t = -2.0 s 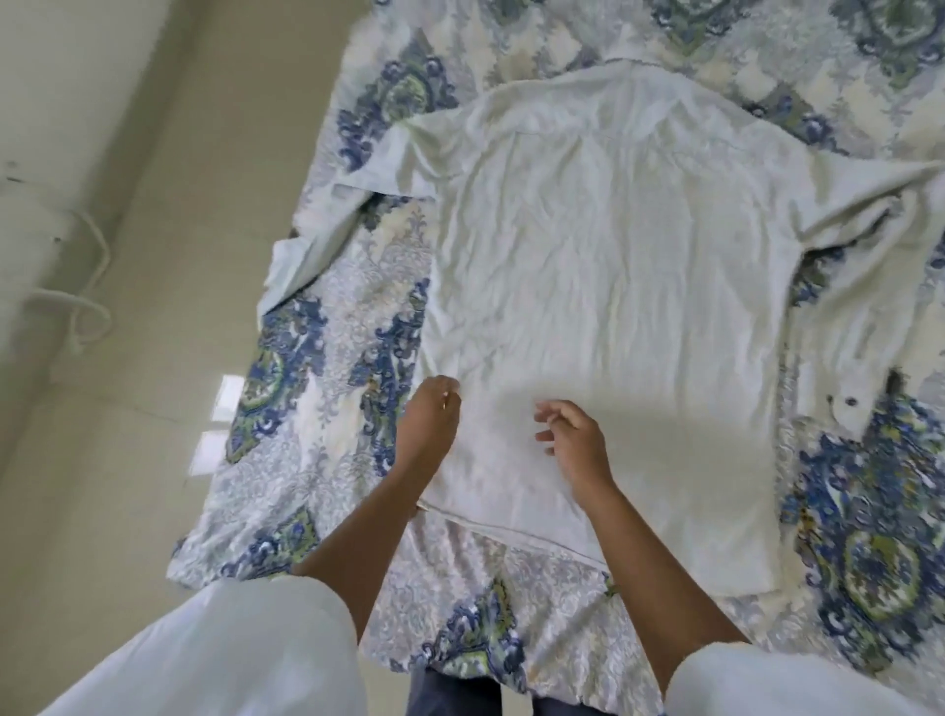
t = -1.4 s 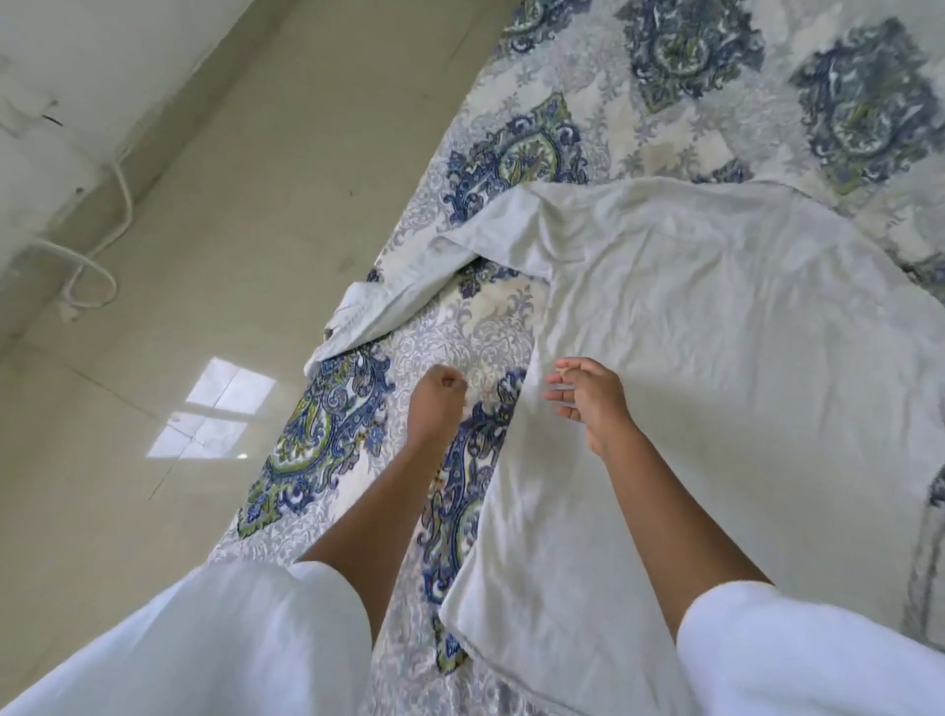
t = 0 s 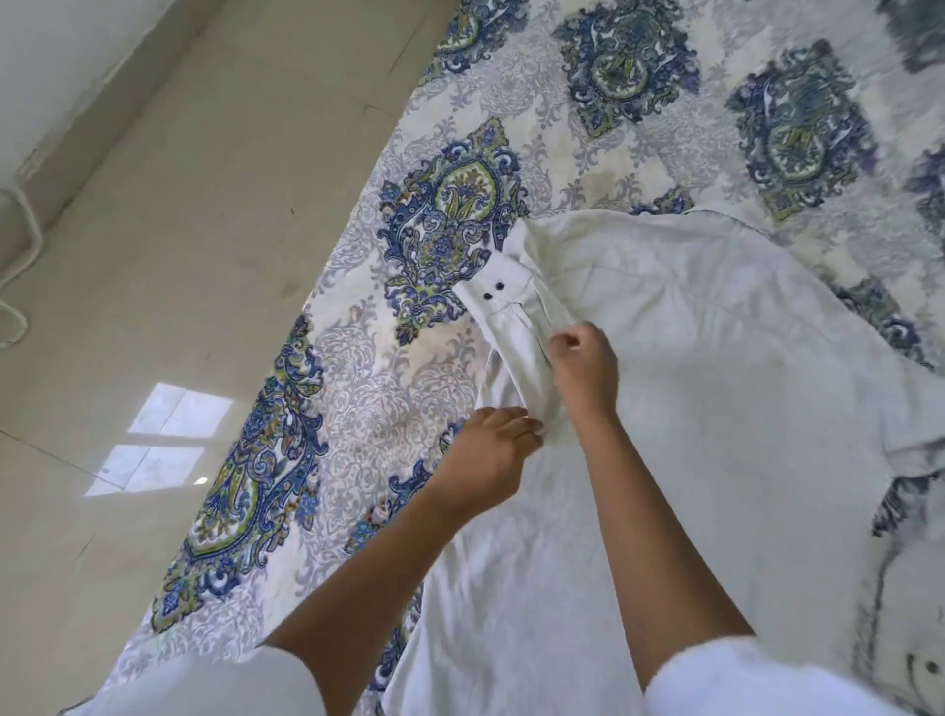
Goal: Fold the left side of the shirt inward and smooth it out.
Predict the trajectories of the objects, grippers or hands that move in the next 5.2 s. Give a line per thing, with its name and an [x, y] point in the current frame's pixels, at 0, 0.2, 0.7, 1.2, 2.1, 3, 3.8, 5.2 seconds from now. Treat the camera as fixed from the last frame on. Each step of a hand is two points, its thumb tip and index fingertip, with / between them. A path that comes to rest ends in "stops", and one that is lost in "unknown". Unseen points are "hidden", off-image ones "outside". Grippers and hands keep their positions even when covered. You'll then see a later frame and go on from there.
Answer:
white long-sleeved shirt: [687, 487] [692, 484] [727, 492] [713, 517] [677, 511] [656, 491] [668, 476] [653, 391]
left hand: [514, 448]/[535, 450] [471, 414]/[484, 430] [575, 366]/[570, 346] [567, 560]/[546, 533] [552, 379]/[524, 348] [534, 338]/[532, 332] [535, 361]/[539, 348] [550, 336]/[546, 335]
right hand: [558, 332]/[558, 334] [475, 333]/[514, 295] [683, 354]/[691, 354] [601, 350]/[601, 348] [741, 411]/[729, 415] [705, 351]/[705, 315] [739, 310]/[743, 293] [581, 233]/[585, 235]

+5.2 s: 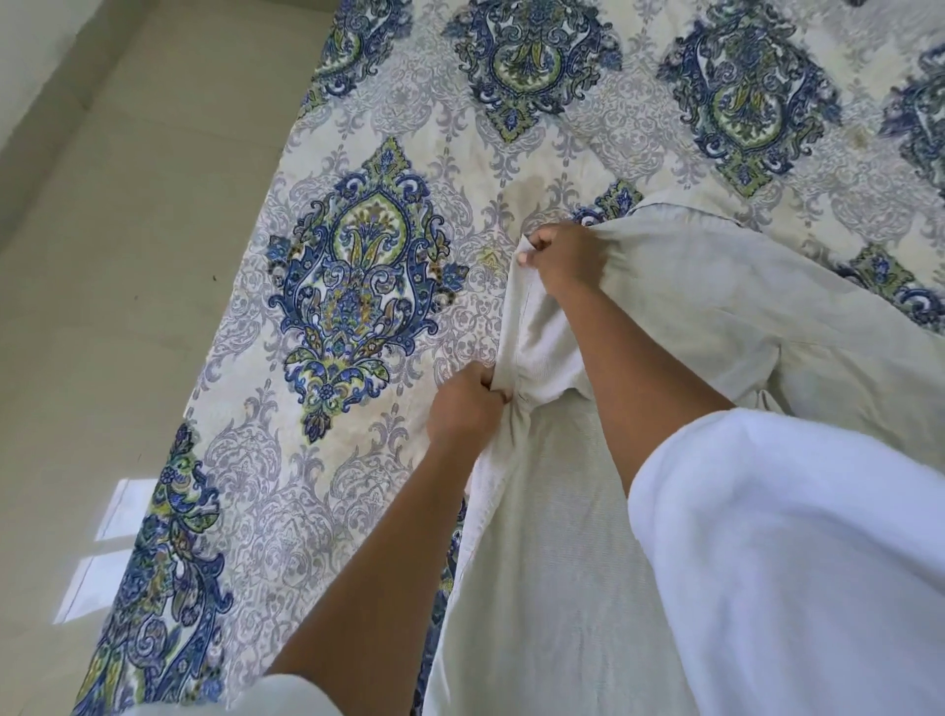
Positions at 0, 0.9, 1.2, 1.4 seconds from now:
white long-sleeved shirt: [642, 421] [703, 532] [727, 539] [729, 555]
left hand: [501, 389]/[496, 389] [509, 392]/[492, 388] [511, 390]/[492, 385] [517, 412]/[497, 388]
right hand: [518, 255]/[521, 257] [706, 304]/[693, 286] [582, 361]/[575, 328] [596, 429]/[581, 404]

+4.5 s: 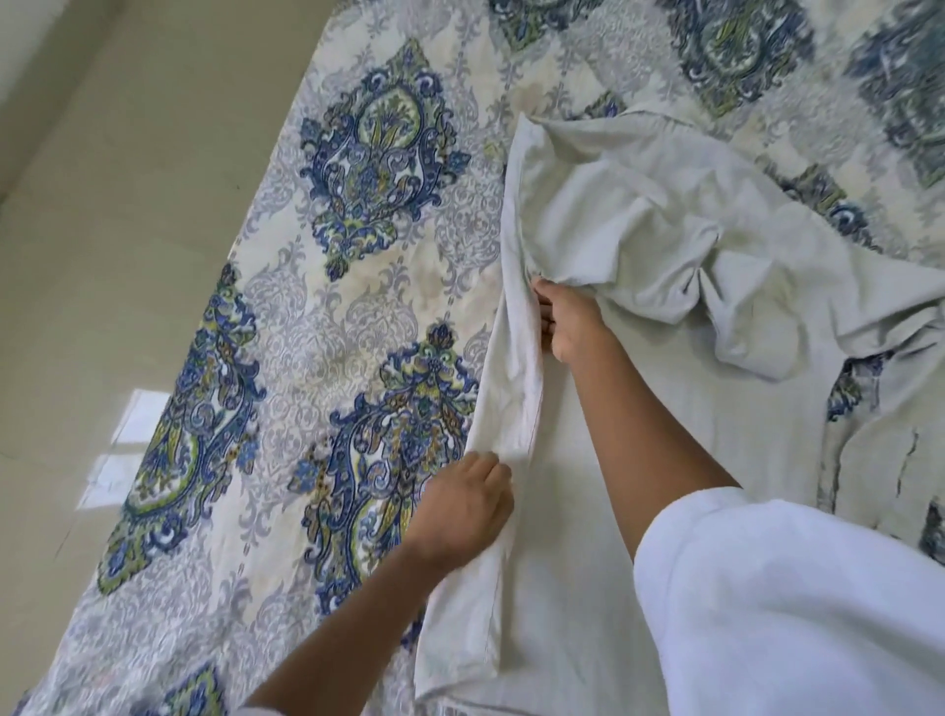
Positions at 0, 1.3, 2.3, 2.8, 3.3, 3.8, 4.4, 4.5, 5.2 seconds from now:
white long-sleeved shirt: [679, 391] [662, 391] [653, 388] [638, 382] [625, 385] [623, 377] [658, 374] stops
left hand: [506, 485]/[496, 493] [562, 135]/[552, 131] [540, 180]/[547, 178] [561, 180]/[559, 139] [546, 194]/[543, 151] [535, 178]/[521, 142] [514, 198]/[498, 172] [520, 289]/[496, 251] [459, 549]/[447, 510]
right hand: [524, 279]/[521, 296] [571, 259]/[585, 251] [569, 265]/[569, 284] [636, 167]/[638, 160] [591, 199]/[596, 168] [591, 133]/[593, 104] [535, 183]/[528, 165] [519, 211]/[514, 181] [517, 453]/[526, 413]

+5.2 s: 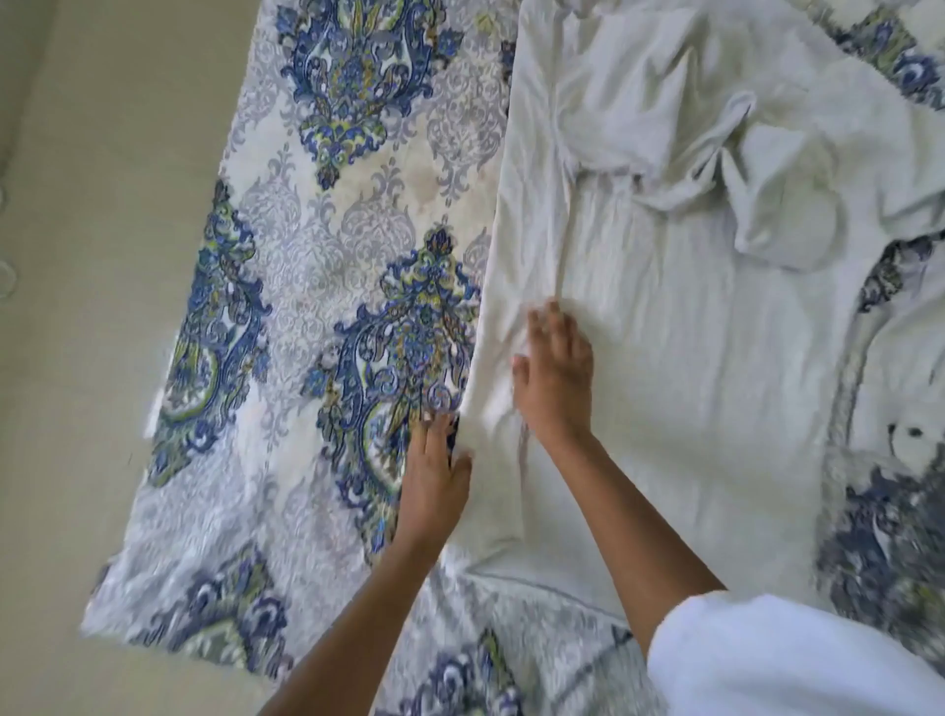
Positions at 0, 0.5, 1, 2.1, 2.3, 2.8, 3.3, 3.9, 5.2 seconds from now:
white long-sleeved shirt: [672, 281] [683, 295] [685, 310] [685, 310] [685, 310] [692, 308] [753, 308] [704, 323] [685, 303]
left hand: [464, 450]/[452, 415] [463, 554]/[458, 541] [511, 479]/[500, 429] [612, 378]/[598, 361] [660, 310]/[657, 292] [666, 201]/[687, 200] [549, 210]/[619, 255] [528, 458]/[536, 435] [496, 533]/[515, 498]
right hand: [519, 359]/[529, 319] [524, 521]/[523, 530] [496, 405]/[492, 366] [692, 351]/[673, 322] [760, 314]/[745, 295] [826, 176]/[850, 168] [612, 339]/[587, 333] [581, 261]/[604, 263] [578, 434]/[582, 438]

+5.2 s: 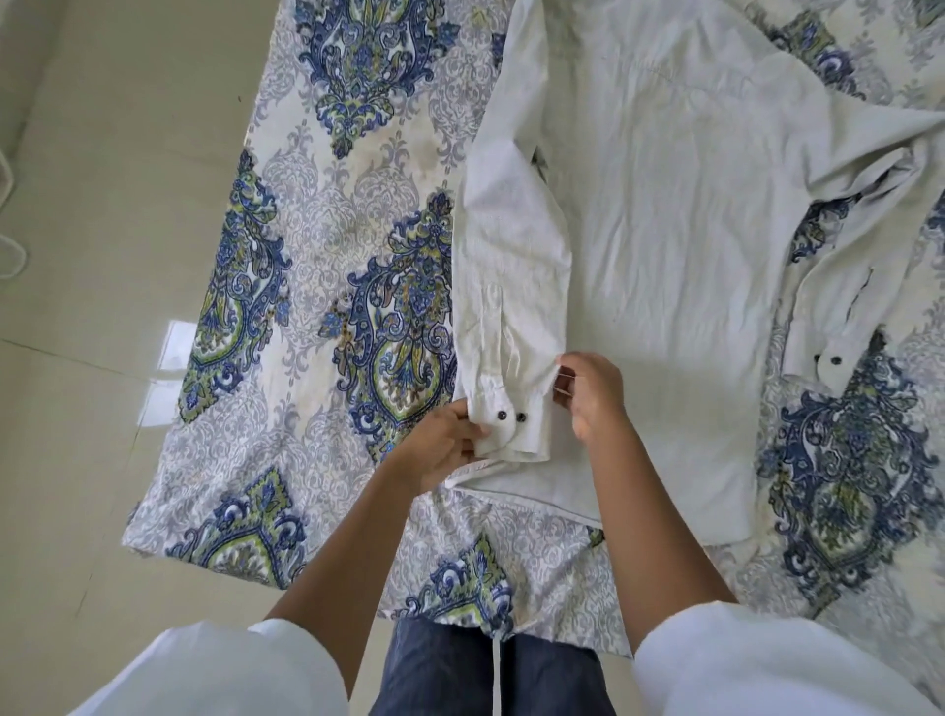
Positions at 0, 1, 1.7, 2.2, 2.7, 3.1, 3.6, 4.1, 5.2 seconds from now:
white long-sleeved shirt: [642, 244] [643, 242] [644, 236] [649, 217] [645, 216] [646, 208] stops
left hand: [489, 440]/[505, 414] [472, 409]/[464, 409] [495, 258]/[487, 240] [535, 119]/[527, 121] [515, 117]/[535, 116] [520, 114]/[538, 111] [523, 158]/[543, 140] [542, 159]/[550, 129] [522, 41]/[533, 45]
right hand: [558, 362]/[561, 362] [542, 374]/[549, 377] [591, 254]/[593, 257] [564, 175]/[579, 177] [527, 137]/[559, 133] [609, 112]/[610, 122] [602, 112]/[603, 112] [563, 89]/[562, 93] [559, 149]/[546, 164]

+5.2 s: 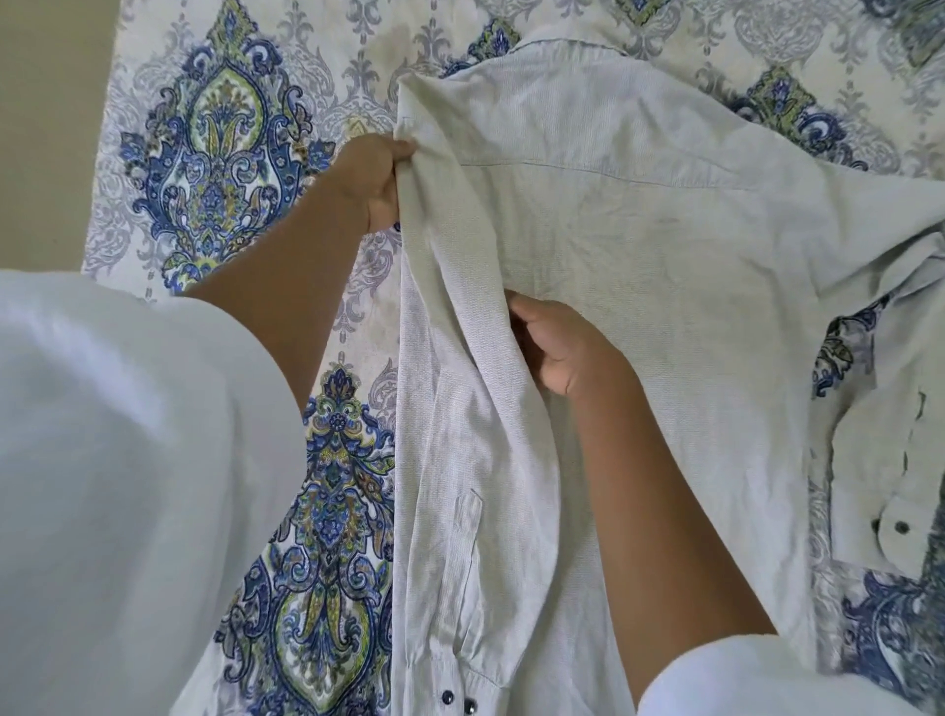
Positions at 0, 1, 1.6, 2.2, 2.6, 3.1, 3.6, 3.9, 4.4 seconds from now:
white long-sleeved shirt: [620, 347] [617, 369] [623, 377] [613, 396] [619, 423] [618, 422] [617, 414] [619, 398] [614, 393]
left hand: [415, 154]/[431, 156] [414, 346]/[421, 348] [431, 416]/[430, 403] [432, 479]/[427, 484] [442, 639]/[414, 637] [412, 678]/[407, 678] [465, 560]/[458, 494] [477, 542]/[464, 472] [457, 375]/[433, 313]
right hand: [484, 298]/[472, 313] [521, 307]/[517, 289] [543, 320]/[532, 284] [527, 506]/[532, 496] [508, 653]/[508, 645] [506, 696]/[504, 679] [540, 511]/[541, 529] [537, 422]/[540, 430] [519, 347]/[534, 301]

